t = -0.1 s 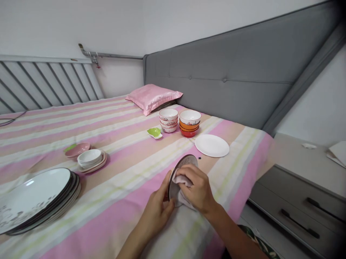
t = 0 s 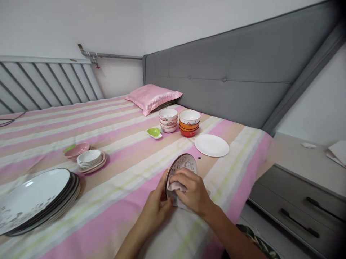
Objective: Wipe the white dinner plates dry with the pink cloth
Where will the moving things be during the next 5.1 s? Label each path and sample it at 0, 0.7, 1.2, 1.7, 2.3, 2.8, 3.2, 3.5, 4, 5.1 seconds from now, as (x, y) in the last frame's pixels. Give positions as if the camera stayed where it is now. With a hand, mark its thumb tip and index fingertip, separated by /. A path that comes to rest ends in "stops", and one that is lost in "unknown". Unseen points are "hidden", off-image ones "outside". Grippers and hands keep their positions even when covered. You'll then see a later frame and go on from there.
white floral plate with dark rim: (181, 178) (165, 174) (159, 165) (171, 163) (213, 146) (217, 148) (213, 145) stops
pink cloth: (180, 193) (191, 204) (192, 199) (192, 199) (192, 199) (192, 199) (192, 199) (192, 199) (192, 199) (189, 197)
left hand: (172, 198)/(167, 170) (161, 184)/(150, 166) (156, 177)/(145, 162) (164, 178)/(154, 166) (170, 184)/(166, 177) (171, 186)/(167, 177) (172, 185)/(167, 178) (172, 185)/(168, 179) (172, 186)/(168, 180) (66, 200)/(67, 199)
right hand: (179, 186)/(170, 184) (172, 192)/(171, 187) (177, 171)/(177, 181) (187, 166)/(189, 174) (219, 154)/(217, 160) (222, 153)/(218, 158) (218, 152)/(215, 158) (219, 153)/(216, 157) (222, 154)/(221, 157) (166, 212)/(163, 192)

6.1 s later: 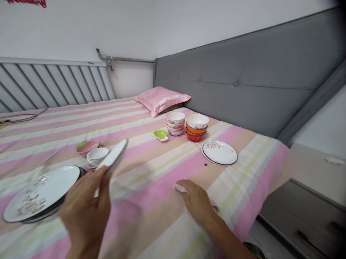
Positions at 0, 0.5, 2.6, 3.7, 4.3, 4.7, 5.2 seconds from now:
white floral plate with dark rim: (108, 164) (179, 197) (186, 213) (181, 205) (186, 182) (184, 179) (180, 178)
pink cloth: (195, 196) (209, 191) (191, 219) (177, 190) (181, 170) (190, 167) (189, 165)
left hand: (109, 176)/(105, 164) (193, 227)/(198, 229) (162, 207)/(154, 192) (155, 181)/(156, 177) (167, 167)/(177, 164) (173, 171)/(174, 167) (168, 170)/(170, 165)
right hand: (186, 190)/(175, 186) (212, 166)/(210, 167) (180, 244)/(172, 215) (166, 205)/(163, 186) (171, 181)/(170, 166) (178, 172)/(180, 162) (175, 172)/(180, 161)

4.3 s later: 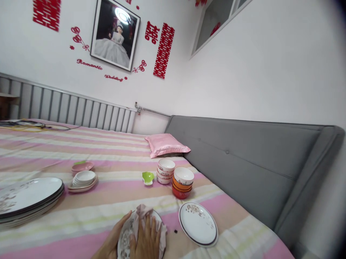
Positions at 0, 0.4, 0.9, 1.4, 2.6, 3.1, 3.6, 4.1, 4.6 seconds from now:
white floral plate with dark rim: (140, 237) (141, 234) (142, 232) (140, 231) (141, 238) (142, 237) (144, 243) (142, 245) (143, 242)
pink cloth: (148, 225) (160, 227) (159, 224) (158, 223) (155, 230) (139, 242) (148, 223) (160, 227) (150, 244)
left hand: (135, 212)/(147, 215) (138, 221)/(144, 219) (135, 218)/(141, 215) (134, 217)/(141, 216) (134, 219)/(141, 217) (133, 223)/(140, 221) (136, 225)/(142, 219) (133, 221)/(143, 220) (130, 222)/(143, 220)
right hand: (132, 235)/(140, 215) (144, 226)/(152, 215) (143, 225)/(153, 213) (143, 226)/(152, 214) (142, 237)/(147, 222) (128, 258)/(131, 237) (136, 228)/(145, 210) (146, 231)/(154, 218) (134, 255)/(141, 232)

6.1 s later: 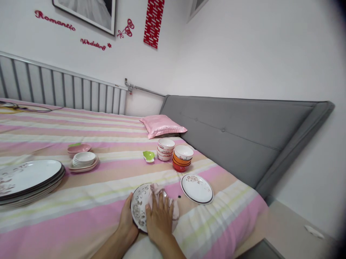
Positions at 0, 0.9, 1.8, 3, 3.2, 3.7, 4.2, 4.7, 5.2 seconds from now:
pink cloth: (163, 201) hidden (158, 208) (157, 199) (161, 202) (154, 209) (147, 202) (157, 198) (160, 207)

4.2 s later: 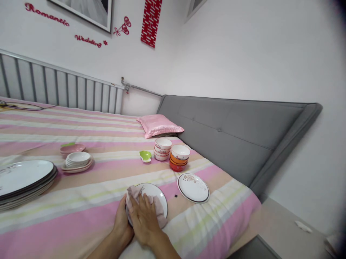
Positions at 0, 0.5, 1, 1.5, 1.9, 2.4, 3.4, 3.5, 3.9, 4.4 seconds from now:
pink cloth: (143, 203) (154, 199) (157, 208) (146, 210) (149, 199) (159, 202) (147, 205) (147, 201) (156, 199) (156, 208)
right hand: (132, 206)/(130, 194) (143, 197)/(142, 187) (141, 208)/(147, 195) (131, 214)/(132, 198) (137, 202)/(136, 191) (145, 201)/(147, 188) (136, 207)/(134, 195) (136, 205)/(135, 193) (145, 199)/(145, 187) (143, 208)/(146, 194)

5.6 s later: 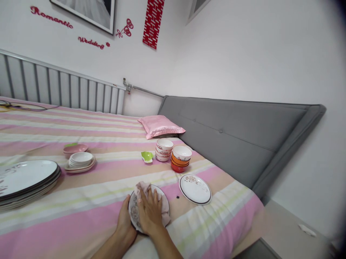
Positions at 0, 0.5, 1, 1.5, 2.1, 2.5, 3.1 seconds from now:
white floral plate with dark rim: (149, 209) (149, 209) (156, 207) (158, 202) (161, 206) (158, 205) (150, 200)
pink cloth: (152, 200) (162, 203) (168, 198) (169, 198) (172, 197) (170, 197) (169, 214)
left hand: (132, 195)/(143, 190) (139, 195)/(145, 191) (151, 200)/(151, 189) (150, 213)/(159, 192) (155, 221)/(168, 202) (150, 217)/(166, 198) (135, 206)/(143, 200)
right hand: (142, 198)/(141, 187) (150, 199)/(154, 187) (158, 197)/(167, 184) unknown

